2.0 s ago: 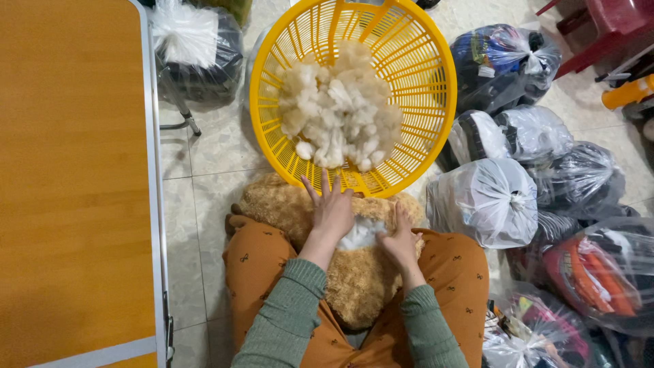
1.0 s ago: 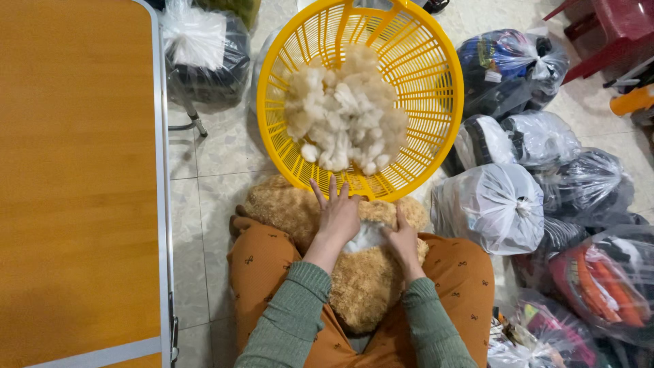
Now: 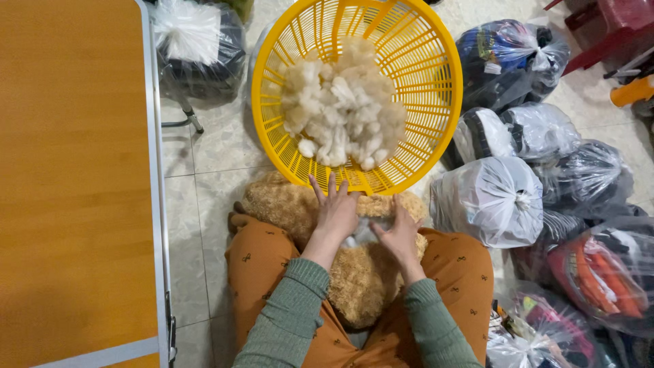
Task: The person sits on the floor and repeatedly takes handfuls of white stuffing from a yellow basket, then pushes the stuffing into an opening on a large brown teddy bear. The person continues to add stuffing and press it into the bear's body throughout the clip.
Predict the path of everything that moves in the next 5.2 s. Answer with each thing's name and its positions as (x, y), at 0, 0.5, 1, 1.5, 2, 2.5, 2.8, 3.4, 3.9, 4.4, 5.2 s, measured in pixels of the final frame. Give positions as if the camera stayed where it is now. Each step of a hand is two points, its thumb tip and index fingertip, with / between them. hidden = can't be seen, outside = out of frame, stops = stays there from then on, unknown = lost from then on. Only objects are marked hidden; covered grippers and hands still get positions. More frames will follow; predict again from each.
left hand: (349, 210)/(357, 198) (353, 215)/(356, 196) (354, 208)/(359, 193) (351, 204)/(361, 190) (348, 206)/(363, 189) (356, 199)/(366, 184) (356, 200)/(368, 185) (351, 199)/(360, 183) (350, 199)/(360, 183) (353, 209)/(352, 183) (351, 213)/(346, 191)
right hand: (369, 225)/(397, 196) (396, 208)/(398, 201) (384, 219)/(396, 200) (395, 208)/(394, 202) (385, 220)/(403, 199) (374, 229)/(404, 204) (377, 228)/(392, 203) (346, 250)/(351, 248) (374, 237)/(379, 234) (392, 207)/(411, 190) (369, 168)/(379, 142)

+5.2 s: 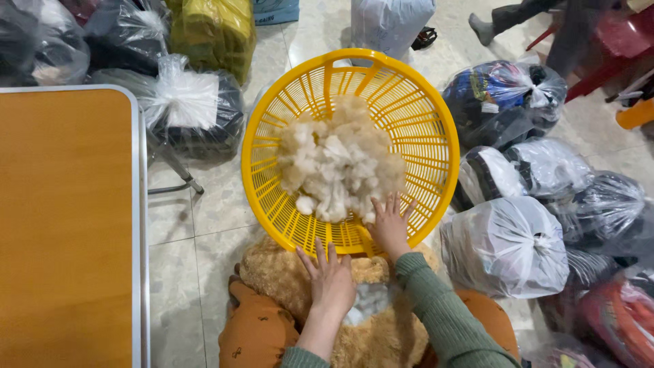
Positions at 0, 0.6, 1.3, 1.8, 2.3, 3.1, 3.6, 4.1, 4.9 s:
small handful of white stuffing: hidden (373, 204) (400, 218) (372, 283) (376, 293) (378, 286) (377, 284) hidden hidden
left hand: (349, 284)/(342, 257) (341, 277)/(340, 257) (354, 275)/(346, 253) (350, 261)/(352, 260) (348, 263)/(353, 257) (346, 265)/(354, 256) (347, 264)/(356, 256) (352, 271)/(355, 262) (351, 270)/(359, 260)
right hand: (367, 225)/(375, 197) (372, 214)/(373, 208) (409, 228)/(416, 216) (370, 295)/(376, 282) (366, 304)/(398, 270) (370, 299)/(418, 260) (382, 277)/(429, 254) (388, 302)/(419, 260) (396, 306)/(429, 262)

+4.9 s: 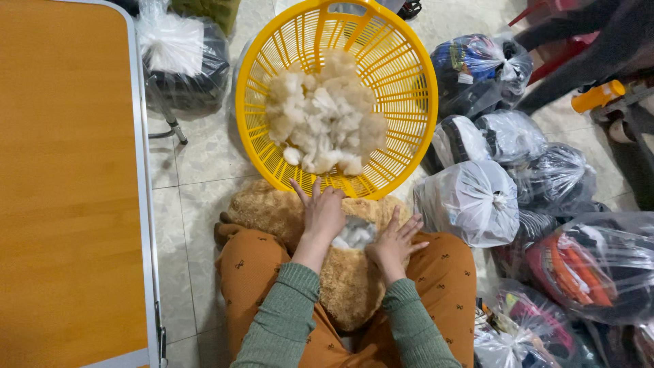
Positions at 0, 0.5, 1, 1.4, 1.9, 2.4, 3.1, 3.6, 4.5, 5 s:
left hand: (333, 207)/(340, 200) (333, 206)/(342, 200) (336, 210)/(342, 201) (336, 207)/(344, 196) (337, 210)/(344, 198) (338, 206)/(344, 199) (337, 210)/(341, 201) (331, 218)/(330, 199) (332, 219)/(332, 207) (328, 216)/(324, 203)
right hand: (371, 244)/(403, 205) (360, 232)/(405, 205) (370, 232)/(402, 207) (370, 228)/(401, 206) (375, 228)/(389, 209) (364, 232)/(389, 207) (350, 234)/(384, 205) (369, 228)/(402, 208) (363, 222)/(386, 200) (354, 175)/(358, 162)

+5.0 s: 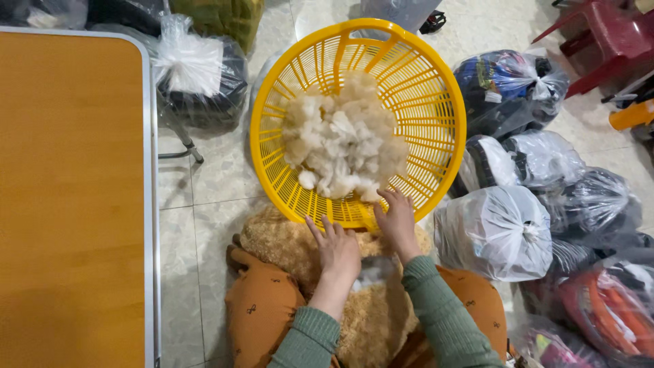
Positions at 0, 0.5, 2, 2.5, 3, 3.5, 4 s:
small tuft of white stuffing: (370, 192) (368, 193) (377, 271) hidden hidden hidden hidden
right hand: (376, 204)/(380, 190) (361, 203)/(367, 194) (352, 317)/(366, 303) (367, 277)/(421, 246) (380, 280)/(421, 243) (386, 291)/(408, 239) (379, 262)/(415, 221)

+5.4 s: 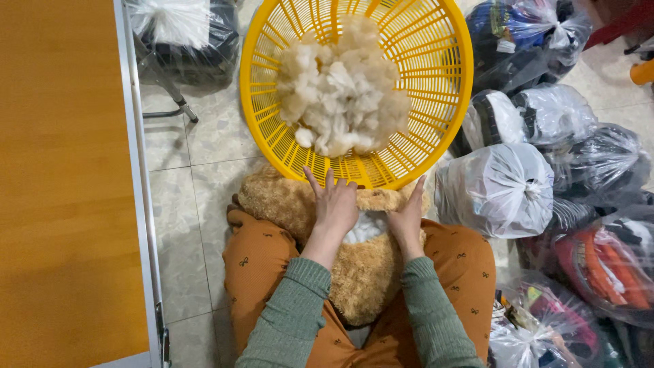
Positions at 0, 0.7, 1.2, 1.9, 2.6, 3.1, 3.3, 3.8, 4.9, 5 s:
brown teddy bear: (347, 243) (346, 242) (348, 242) (346, 243) (345, 239) (339, 222) (334, 217) (320, 218) (347, 240) (347, 238)
large handful of white stuffing: hidden hidden hidden hidden hidden hidden hidden (375, 124) (410, 187) (411, 205)
left hand: (345, 202)/(352, 189) (343, 202)/(351, 192) (345, 201)/(351, 190) (345, 202)/(347, 193) (349, 207)/(344, 192) (349, 209)/(351, 190) (350, 210)/(350, 197) (352, 212)/(349, 206) (349, 208)/(353, 191) (350, 206)/(355, 187)
right hand: (385, 209)/(427, 176) (379, 217)/(418, 188) (388, 222)/(423, 188) (367, 217)/(393, 183) (372, 160)/(388, 137) (366, 131)/(404, 100) (363, 120)/(407, 86) (366, 131)/(380, 115) (415, 205)/(423, 187) (420, 224)/(425, 206)

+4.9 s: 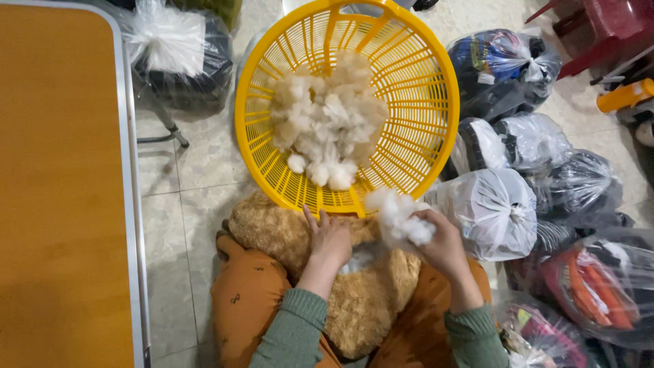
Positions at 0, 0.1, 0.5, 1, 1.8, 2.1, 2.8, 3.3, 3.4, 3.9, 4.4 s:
large handful of white stuffing: (401, 218) (402, 236) (368, 244) (352, 246) (360, 242) (361, 241) (369, 242) (370, 241) (370, 241) (363, 243) (365, 244)
left hand: (341, 240)/(344, 222) (342, 237)/(347, 218) (340, 235)/(344, 220) (334, 219)/(340, 206) (338, 223)/(348, 211) (343, 225)/(356, 214) (342, 225)/(352, 216) (345, 223)/(355, 215) (344, 226)/(353, 218) (345, 220)/(359, 213) (346, 222)/(359, 215)
right hand: (406, 236)/(412, 219) (411, 255)/(415, 237) (365, 248)/(382, 223) (347, 253)/(359, 229) (378, 230)/(404, 198) (386, 223)/(395, 209) (382, 235)/(388, 225) (388, 230)/(386, 221) (385, 238)/(388, 226) (368, 230)/(383, 225) (379, 232)/(382, 219)

